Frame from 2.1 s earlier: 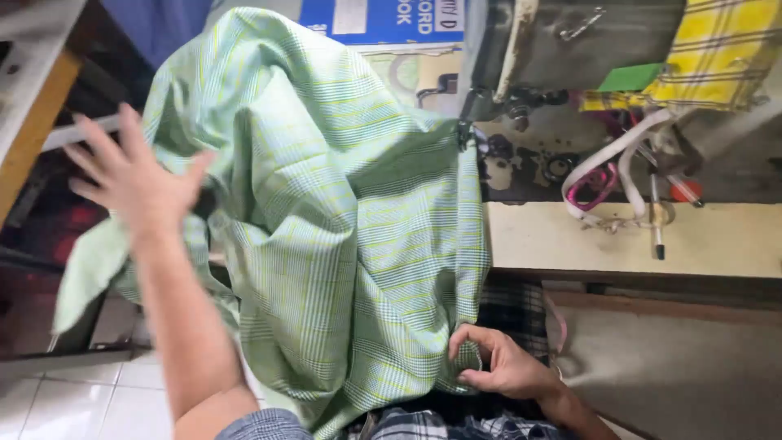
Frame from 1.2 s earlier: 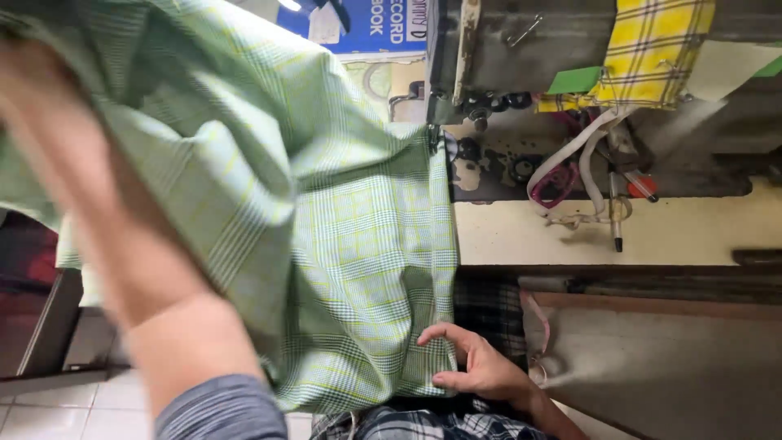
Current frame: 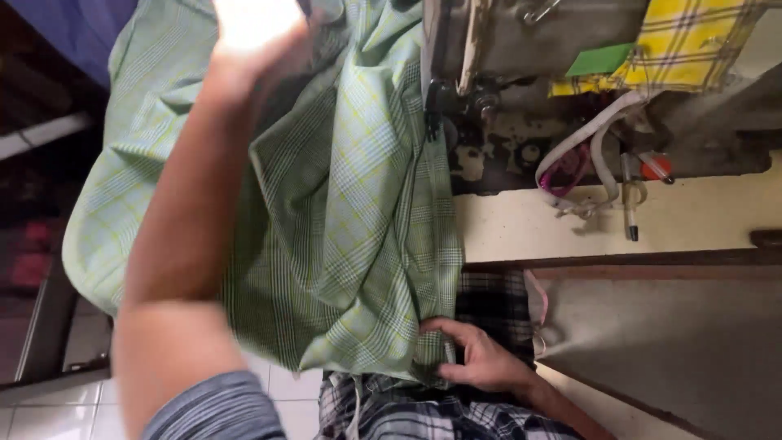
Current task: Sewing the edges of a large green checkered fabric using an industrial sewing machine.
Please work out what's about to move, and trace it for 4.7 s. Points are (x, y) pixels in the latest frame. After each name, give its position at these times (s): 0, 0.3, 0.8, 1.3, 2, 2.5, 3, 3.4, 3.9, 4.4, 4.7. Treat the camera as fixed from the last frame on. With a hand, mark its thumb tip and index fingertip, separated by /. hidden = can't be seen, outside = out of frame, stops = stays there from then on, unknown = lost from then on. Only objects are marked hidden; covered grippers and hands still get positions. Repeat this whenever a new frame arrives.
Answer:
large green checkered fabric: (287, 189) (258, 209) (243, 215) (256, 222) (257, 211) (265, 224) (268, 230) (265, 235) (261, 224) (254, 189) (252, 179)
left hand: (317, 6)/(290, 26) (349, 180)/(338, 144) (302, 148)/(300, 140) (374, 196)/(387, 168) (428, 263)/(446, 241) (459, 313)/(440, 275) (426, 322)/(442, 305) (424, 319)/(440, 297) (408, 243)/(425, 229) (432, 103)/(426, 77) (422, 111)/(433, 96)
right hand: (442, 370)/(419, 334) (422, 381)/(406, 347) (410, 374)/(403, 351) (419, 392)/(422, 379) (461, 210)/(444, 199) (447, 177)/(436, 165) (437, 188)/(438, 164) (433, 247)/(435, 199) (449, 280)/(425, 268) (452, 282)/(429, 270) (448, 280)/(429, 263)

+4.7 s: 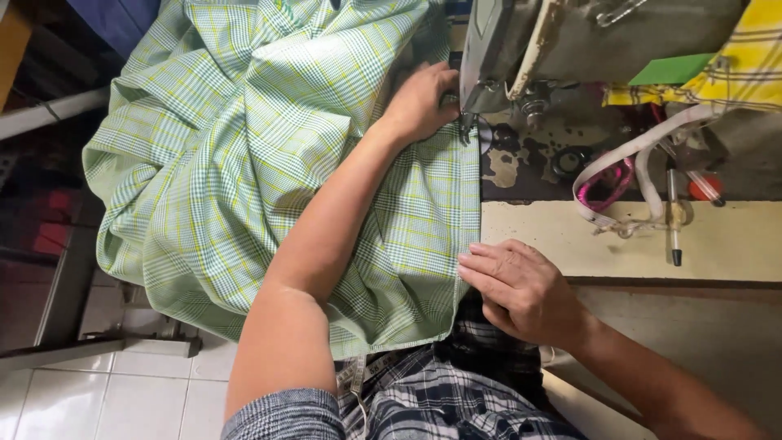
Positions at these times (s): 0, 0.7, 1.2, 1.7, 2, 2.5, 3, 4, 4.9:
large green checkered fabric: (279, 169) (286, 146) (286, 137) (282, 142) (284, 139) (285, 140) (283, 208) (292, 235) (293, 238)
left hand: (459, 107)/(471, 92) (460, 82)/(466, 74) (460, 56)/(458, 56) (464, 46)/(455, 46) (468, 35)/(460, 32) (465, 14)/(453, 20) (429, 189)/(443, 171) (466, 339)/(458, 352) (460, 333)/(453, 330)
right hand: (478, 290)/(459, 271) (487, 266)/(463, 235) (464, 263)/(459, 214) (461, 248)/(455, 199) (462, 237)/(455, 187) (464, 224)/(456, 168) (478, 201)/(462, 176) (474, 176)/(475, 168) (461, 295)/(461, 266)

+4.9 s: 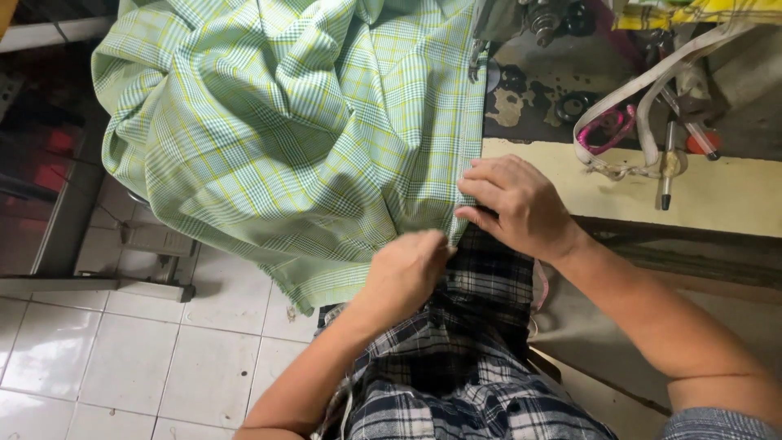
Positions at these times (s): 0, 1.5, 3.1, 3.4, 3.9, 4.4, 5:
large green checkered fabric: (297, 141) (290, 77) (283, 80) (291, 116) (290, 153) (294, 150) (291, 133)
left hand: (450, 252)/(443, 249) (476, 10)/(469, 4) unknown
right hand: (454, 212)/(456, 185) (466, 190)/(465, 149) (471, 145)/(469, 100) (468, 150)/(468, 118) (473, 169)/(465, 141) (467, 178)/(468, 158) (461, 208)/(458, 182)

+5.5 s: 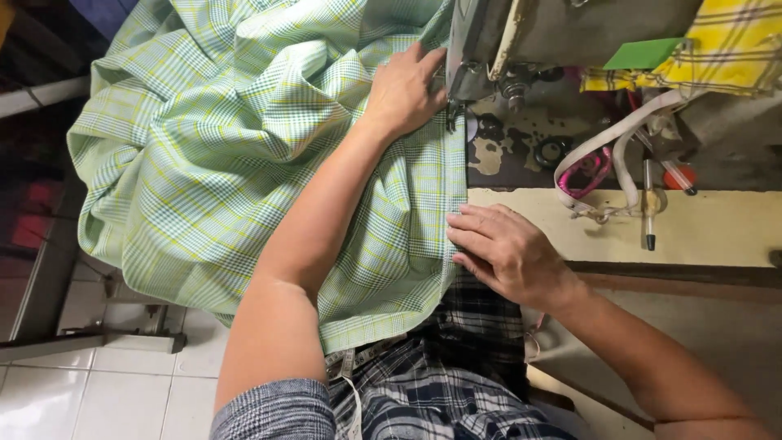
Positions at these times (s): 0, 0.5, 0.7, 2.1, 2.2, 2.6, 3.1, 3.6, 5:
large green checkered fabric: (263, 169) (264, 157) (260, 154) (255, 152) (250, 158) (270, 204) (271, 232) (272, 230) (263, 169)
left hand: (447, 89)/(440, 59) (446, 79)/(439, 79) (449, 71)/(438, 75) unknown
right hand: (452, 258)/(446, 235) (452, 253)/(446, 223) (451, 247)/(444, 215) (452, 191)/(454, 156) (453, 192)/(450, 156) (449, 194)/(454, 168) (454, 193)/(454, 170) (440, 235)/(446, 200) (452, 262)/(447, 236)

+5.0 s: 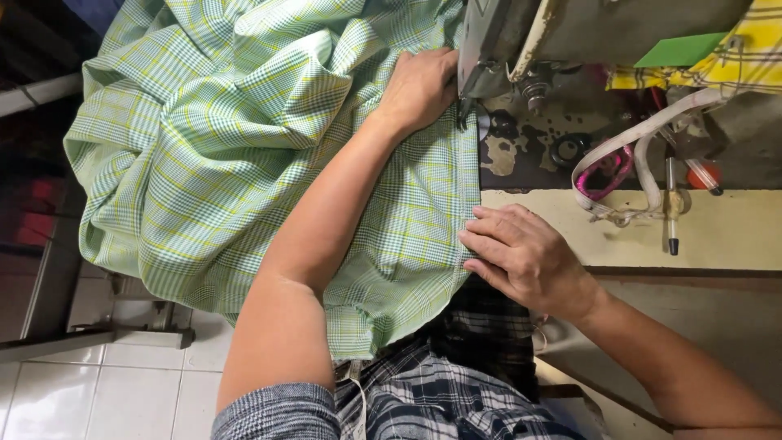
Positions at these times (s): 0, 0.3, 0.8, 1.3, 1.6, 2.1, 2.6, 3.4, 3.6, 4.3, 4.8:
large green checkered fabric: (266, 169) (263, 165) (262, 156) (266, 146) (266, 144) (273, 184) (280, 226) (280, 235) (274, 223) (265, 175) (267, 168)
left hand: (457, 74)/(449, 84) (458, 67)/(445, 79) (460, 45)/(443, 58) (461, 30)/(444, 34) (465, 26)/(446, 23) (431, 239)/(421, 227) (445, 306)/(438, 297) (447, 315)/(440, 299) (432, 252)/(430, 236) (461, 87)/(456, 78) (457, 75)/(450, 79)
right hand: (465, 263)/(459, 237) (462, 257)/(458, 227) (462, 234)/(455, 204) (464, 210)/(456, 176) (463, 204)/(455, 166) (458, 213)/(460, 175) (460, 210)/(454, 190) (452, 259)/(458, 234) (453, 259)/(457, 236) (460, 266)/(460, 230) (459, 257)/(458, 221)

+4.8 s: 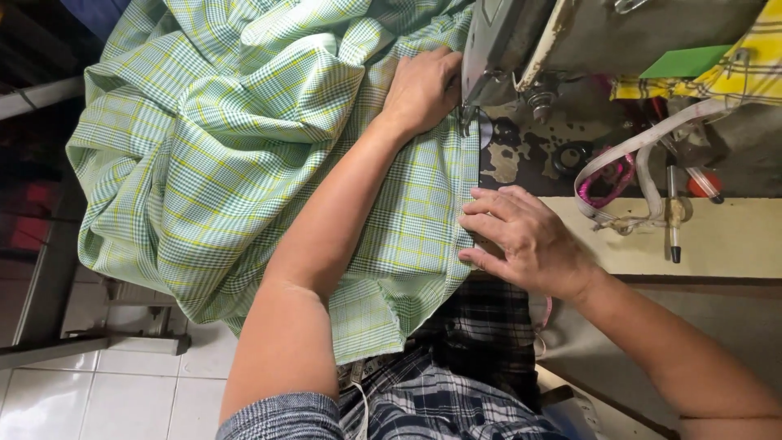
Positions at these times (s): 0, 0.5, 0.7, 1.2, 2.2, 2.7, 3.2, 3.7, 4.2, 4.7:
large green checkered fabric: (269, 169) (268, 166) (268, 165) (268, 162) (278, 197) (277, 231) (282, 236) (283, 235) (284, 227) (284, 221)
left hand: (458, 78)/(451, 81) (458, 66)/(447, 70) (457, 62)/(446, 65) (466, 48)/(453, 42) (429, 235)/(422, 217) (435, 316)/(428, 304) (470, 336)/(474, 324) (459, 332)/(471, 324) (454, 332)/(463, 313) (451, 329)/(461, 309)
right hand: (461, 258)/(459, 222) (462, 239)/(460, 202) (464, 232)/(461, 197) (466, 206)/(464, 173) (464, 199)/(464, 179) (462, 217)/(464, 187) (466, 219)/(465, 192) (466, 240)/(468, 206) (472, 239)/(475, 225) (472, 260)/(475, 250)

